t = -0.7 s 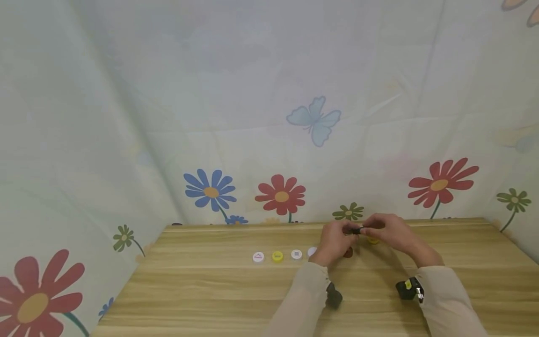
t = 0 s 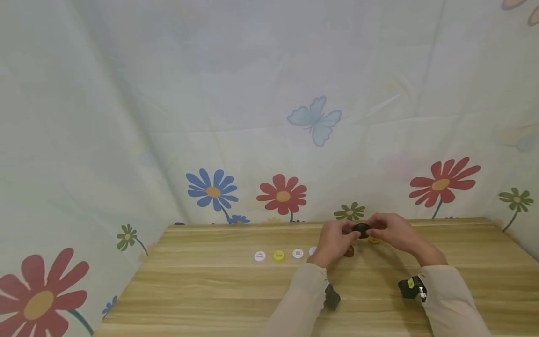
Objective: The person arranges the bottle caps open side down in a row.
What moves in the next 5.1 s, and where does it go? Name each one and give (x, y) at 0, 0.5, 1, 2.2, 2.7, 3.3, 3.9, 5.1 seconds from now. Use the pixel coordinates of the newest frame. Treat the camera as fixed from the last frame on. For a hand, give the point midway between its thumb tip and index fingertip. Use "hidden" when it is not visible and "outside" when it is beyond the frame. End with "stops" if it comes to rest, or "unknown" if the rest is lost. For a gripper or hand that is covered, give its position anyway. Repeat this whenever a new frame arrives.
black bottle cap: (360, 230) (360, 230) (360, 232) (362, 241) (363, 245) (363, 247) (363, 248) (365, 252)
left hand: (352, 229) (352, 229) (352, 230) (355, 241) (354, 244) (354, 246) (355, 247) (358, 238)
right hand: (358, 229) (358, 229) (357, 229) (358, 241) (358, 245) (359, 247) (360, 248) (364, 235)

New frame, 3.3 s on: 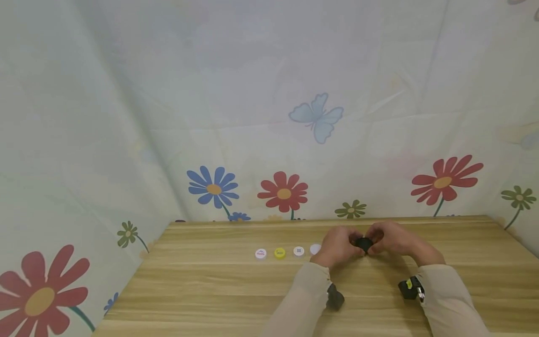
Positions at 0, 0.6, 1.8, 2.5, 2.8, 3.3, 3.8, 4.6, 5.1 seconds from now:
left hand: (355, 243) (356, 245) (359, 235) (361, 229) (363, 230) stops
right hand: (360, 244) (361, 245) (365, 232) (370, 233) (370, 234) (370, 233) (366, 228) (367, 225) (369, 231)

